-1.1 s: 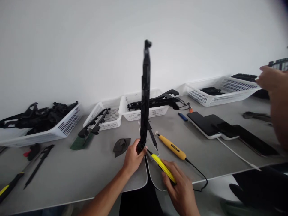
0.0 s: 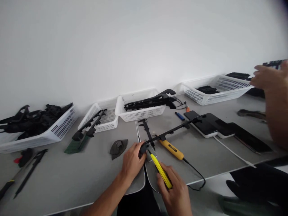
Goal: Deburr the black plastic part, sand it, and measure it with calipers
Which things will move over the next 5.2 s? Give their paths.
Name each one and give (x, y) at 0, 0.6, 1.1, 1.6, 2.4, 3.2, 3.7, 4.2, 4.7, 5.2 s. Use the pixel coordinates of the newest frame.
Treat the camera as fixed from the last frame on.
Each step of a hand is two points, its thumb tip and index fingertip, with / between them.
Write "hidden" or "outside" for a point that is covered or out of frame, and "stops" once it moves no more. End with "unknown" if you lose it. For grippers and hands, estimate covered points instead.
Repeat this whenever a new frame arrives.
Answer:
long black plastic part: (173, 130) (172, 134) (164, 122) (153, 123) (136, 125) (134, 135) (134, 141) (135, 144) (136, 149) (136, 149)
yellow and black utility knife: (160, 169) (158, 169) (160, 170) (168, 168) (166, 168) (159, 160) (155, 163) (153, 163) (154, 162) (155, 156)
left hand: (143, 151)/(146, 142) (143, 151)/(146, 141) (141, 147)/(141, 138) unknown
right hand: (160, 173)/(156, 164) (159, 174)/(155, 163) (161, 175)/(157, 164) (168, 175)/(165, 165) (163, 171)/(163, 164) (158, 164)/(154, 159) (156, 168)/(153, 164) (156, 166)/(155, 163) (155, 164)/(155, 162) (157, 160)/(155, 159)

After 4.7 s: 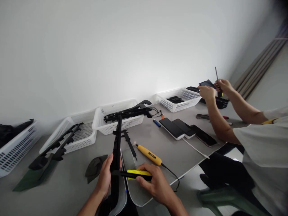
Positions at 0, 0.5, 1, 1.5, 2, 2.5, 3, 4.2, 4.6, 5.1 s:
long black plastic part: (117, 165) (117, 165) (118, 169) (116, 176) (119, 180) (121, 190) (126, 193) (120, 203) stops
yellow and black utility knife: (135, 175) (136, 168) (138, 164) (136, 177) (139, 167) (140, 163) (142, 170) (144, 168) (144, 167) (143, 170)
left hand: (115, 153)/(120, 162) (113, 156)/(117, 155) (116, 156)/(116, 156) (118, 155)/(122, 153) (114, 155)/(121, 158) (116, 157)/(120, 155) (119, 157)/(125, 158) (119, 157)/(128, 162) (122, 160)/(125, 165) (121, 160)/(125, 165)
right hand: (136, 177)/(136, 175) (138, 172)/(136, 171) (140, 168)/(138, 167) (137, 181)/(136, 178) (141, 168)/(139, 167) (142, 165)/(141, 164) (143, 169)/(141, 169) (143, 170)/(143, 167) (145, 168)/(145, 166) (142, 173)/(141, 168)

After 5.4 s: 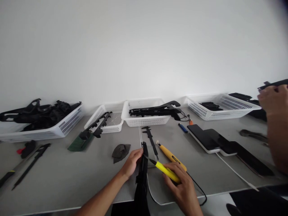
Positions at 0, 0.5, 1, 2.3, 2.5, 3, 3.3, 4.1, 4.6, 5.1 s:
long black plastic part: (141, 189) (142, 189) (143, 188) (143, 185) (144, 186) (146, 184) (147, 182) (143, 175) (145, 171) (146, 170)
left hand: (143, 150)/(146, 154) (143, 150)/(146, 153) (145, 150)/(147, 157) (145, 152)/(145, 159) (147, 156)/(144, 161) (149, 164)/(148, 162) (148, 164)/(150, 163) (143, 147)/(144, 154) (143, 150)/(148, 156) (144, 149)/(147, 153)
right hand: (164, 173)/(162, 167) (165, 174)/(163, 172) (165, 171)/(164, 167) (166, 171)/(165, 168) (166, 171)/(166, 167) (167, 172)/(167, 166) (168, 170)/(168, 165) (165, 175)/(163, 170) (165, 173)/(164, 168) (167, 174)/(165, 168)

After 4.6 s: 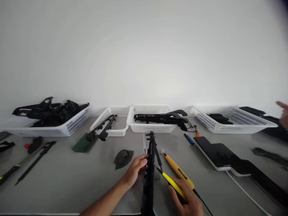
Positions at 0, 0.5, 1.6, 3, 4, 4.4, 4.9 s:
long black plastic part: (149, 182) (150, 181) (151, 179) (150, 178) (151, 181) (150, 176) (149, 171)
left hand: (148, 158)/(152, 165) (149, 158)/(151, 162) (149, 159)/(153, 163) (147, 159)/(149, 163) (148, 158)/(151, 163) (147, 156)/(152, 158) (151, 165)/(153, 163)

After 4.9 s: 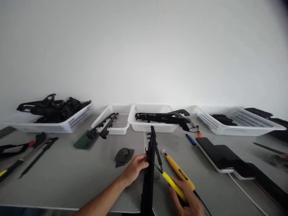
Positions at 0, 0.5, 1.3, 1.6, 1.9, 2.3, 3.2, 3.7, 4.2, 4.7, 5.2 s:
long black plastic part: (149, 170) (147, 167) (150, 165) (153, 164) (152, 164) (150, 160) (149, 160) (145, 156) (146, 157) (151, 159) (153, 159)
yellow and black utility knife: (173, 185) (170, 190) (171, 184) (173, 185) (174, 185) (173, 187) (169, 189) (167, 191) (169, 193) (167, 187) (167, 188)
left hand: (151, 164)/(153, 161) (147, 155)/(148, 153) (149, 156)/(153, 155) (152, 159)/(156, 157) (151, 158)/(154, 156) (148, 155)/(152, 152) (149, 155)/(151, 149) (144, 153)/(147, 145) (145, 159)/(147, 142) (148, 163)/(152, 150) (151, 166)/(154, 151)
right hand: (172, 187)/(170, 179) (169, 192)/(166, 187) (170, 187)/(168, 181) (171, 187)/(169, 181) (172, 187)/(170, 180) (171, 189)/(169, 182) (168, 192)/(164, 184) (167, 194)/(163, 185) (167, 197)/(165, 190) (167, 193)/(165, 182) (169, 194)/(165, 185)

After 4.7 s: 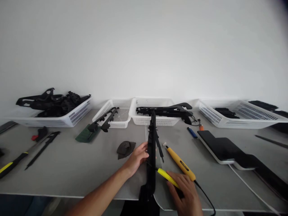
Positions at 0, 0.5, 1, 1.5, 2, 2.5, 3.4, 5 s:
long black plastic part: (152, 152) (154, 153) (151, 151) (152, 148) (146, 143) (150, 137) (150, 134) (147, 138)
yellow and black utility knife: (168, 178) (168, 180) (172, 177) (169, 175) (168, 183) (170, 174) (175, 176) (167, 187)
left hand: (150, 156)/(154, 143) (152, 159)/(156, 145) (148, 154)/(153, 142) (152, 156)/(155, 146) (144, 144)/(145, 139) (151, 151)/(155, 148) (153, 156)/(153, 145) (151, 170)/(147, 162)
right hand: (168, 184)/(166, 174) (170, 185)/(166, 177) (172, 182)/(170, 174) (169, 181)/(168, 172) (170, 187)/(165, 179) (171, 182)/(169, 173) (174, 181)/(171, 170) (171, 191)/(165, 181)

